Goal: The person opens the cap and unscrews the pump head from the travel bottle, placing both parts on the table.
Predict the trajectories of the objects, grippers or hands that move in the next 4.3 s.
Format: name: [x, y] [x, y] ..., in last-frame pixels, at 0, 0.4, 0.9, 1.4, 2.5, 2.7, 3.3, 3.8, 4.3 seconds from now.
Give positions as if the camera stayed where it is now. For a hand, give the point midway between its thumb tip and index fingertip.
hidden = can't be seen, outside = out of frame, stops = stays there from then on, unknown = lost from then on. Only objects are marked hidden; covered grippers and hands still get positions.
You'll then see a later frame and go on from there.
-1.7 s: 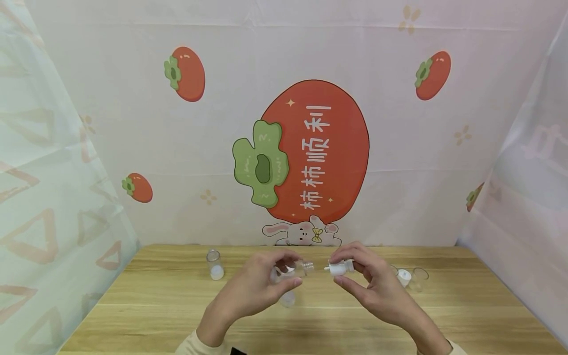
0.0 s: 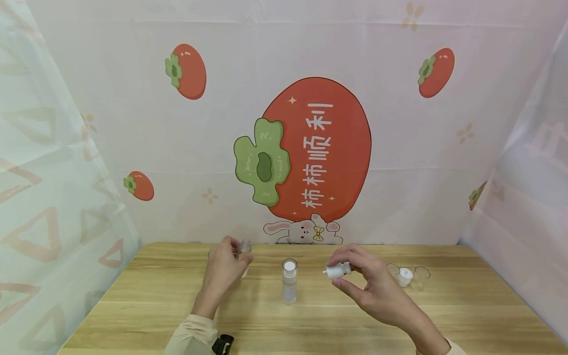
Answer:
white pump head: [337, 270] [337, 271] [336, 273] [336, 274] [348, 268] [357, 265] [382, 259] [399, 249] [425, 249]
left hand: [241, 253] [236, 257] [234, 259] [231, 260] [229, 249] [234, 245] [254, 251] [264, 261] [267, 269]
right hand: [326, 278] [326, 278] [325, 280] [325, 281] [337, 275] [346, 271] [369, 260] [389, 250] [415, 250]

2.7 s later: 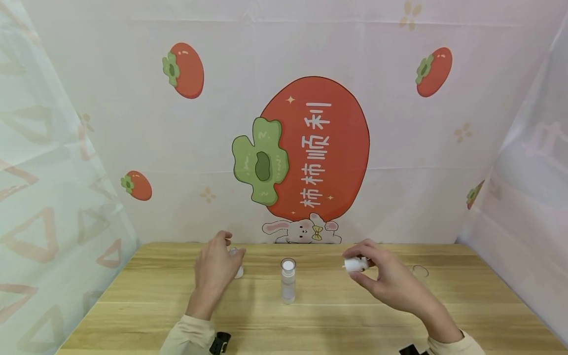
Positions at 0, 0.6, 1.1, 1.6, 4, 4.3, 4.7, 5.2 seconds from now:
white pump head: [356, 264] [381, 257] [398, 248] [424, 247] hidden [437, 283] stops
left hand: [232, 244] [253, 251] [263, 261] [266, 268] [270, 281] [275, 281] [284, 285] [289, 287]
right hand: [344, 270] [367, 259] [388, 249] [413, 249] unknown

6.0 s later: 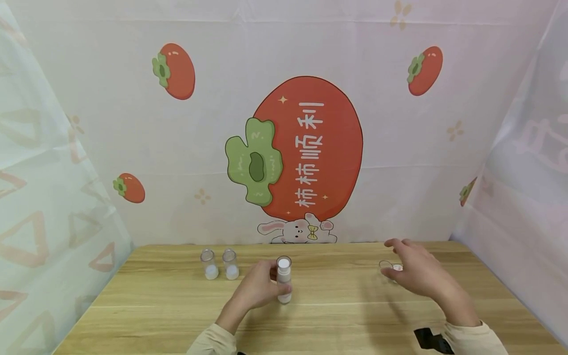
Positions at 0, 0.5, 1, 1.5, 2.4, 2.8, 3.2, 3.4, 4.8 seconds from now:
clear travel bottle body: [284, 290] [285, 279] [283, 269] [286, 266] [303, 276] [305, 277] stops
white pump head: [283, 268] [287, 257] [295, 251] [308, 260] [326, 276] stops
clear plastic cap: [283, 264] [288, 253] [298, 247] [313, 258] [331, 277] [332, 275] [333, 272] stops
left hand: [285, 283] [288, 271] [291, 264] [298, 267] [309, 279] [314, 282] [312, 282] [312, 282] [313, 290]
right hand: [379, 260] [355, 270] [343, 270] [328, 269] [313, 281] [314, 280] [316, 277] stops

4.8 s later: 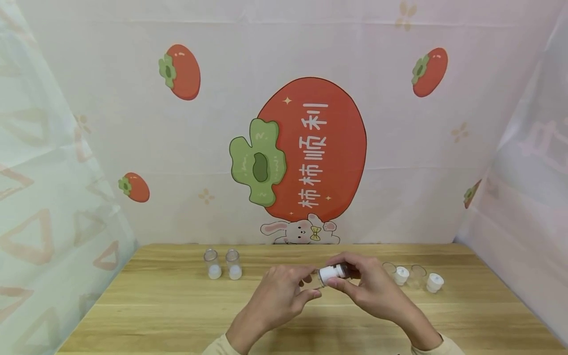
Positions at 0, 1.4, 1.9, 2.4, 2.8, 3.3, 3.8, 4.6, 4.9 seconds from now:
clear travel bottle body: [310, 281] [295, 277] [295, 277] [294, 274] stops
white pump head: [330, 273] [315, 270] [315, 270] [313, 267] stops
clear plastic cap: [336, 271] [366, 253] [390, 249] [411, 250] [431, 258] [459, 267] [457, 277] [451, 282] [451, 282]
left hand: [316, 291] [299, 282] [299, 281] [297, 280] stops
right hand: [322, 278] [352, 258] [374, 251] [396, 249] [420, 258] [449, 264] [449, 275] [446, 286] [445, 286]

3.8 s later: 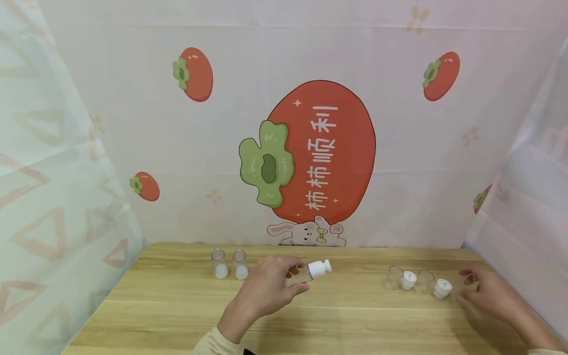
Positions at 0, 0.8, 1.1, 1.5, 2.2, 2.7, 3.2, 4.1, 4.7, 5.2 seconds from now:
clear travel bottle body: [299, 276] [298, 275] [298, 275] [297, 275] [297, 274] [297, 274] [297, 274] [300, 275] [306, 275] [313, 277]
white pump head: [319, 268] [318, 267] [318, 267] [318, 267] [318, 266] [318, 266] [318, 266] [322, 267] [331, 271] [337, 272]
left hand: [303, 281] [302, 279] [302, 279] [302, 279] [302, 279] [302, 279] [302, 279] [305, 279] [311, 278] [319, 280]
right hand: [457, 281] [454, 291] [453, 291] [452, 292] [447, 276] [411, 264] [367, 256] [333, 271] [323, 273] [324, 276]

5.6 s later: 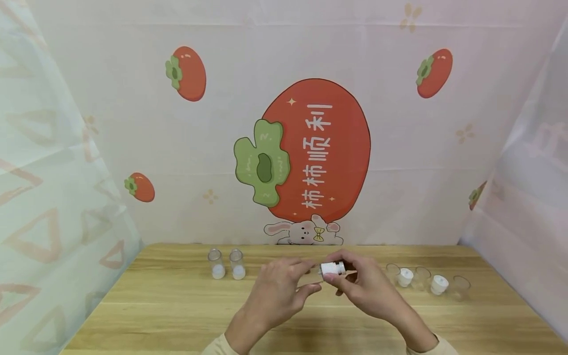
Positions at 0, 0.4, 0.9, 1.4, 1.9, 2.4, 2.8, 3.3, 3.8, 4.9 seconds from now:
clear travel bottle body: [309, 276] [309, 278] [309, 280] [306, 276] [308, 278] [308, 278] [308, 277] [308, 279] [304, 277] [270, 257]
left hand: [315, 279] [316, 282] [316, 283] [313, 279] [314, 282] [315, 282] [315, 281] [314, 284] [307, 283] [272, 258]

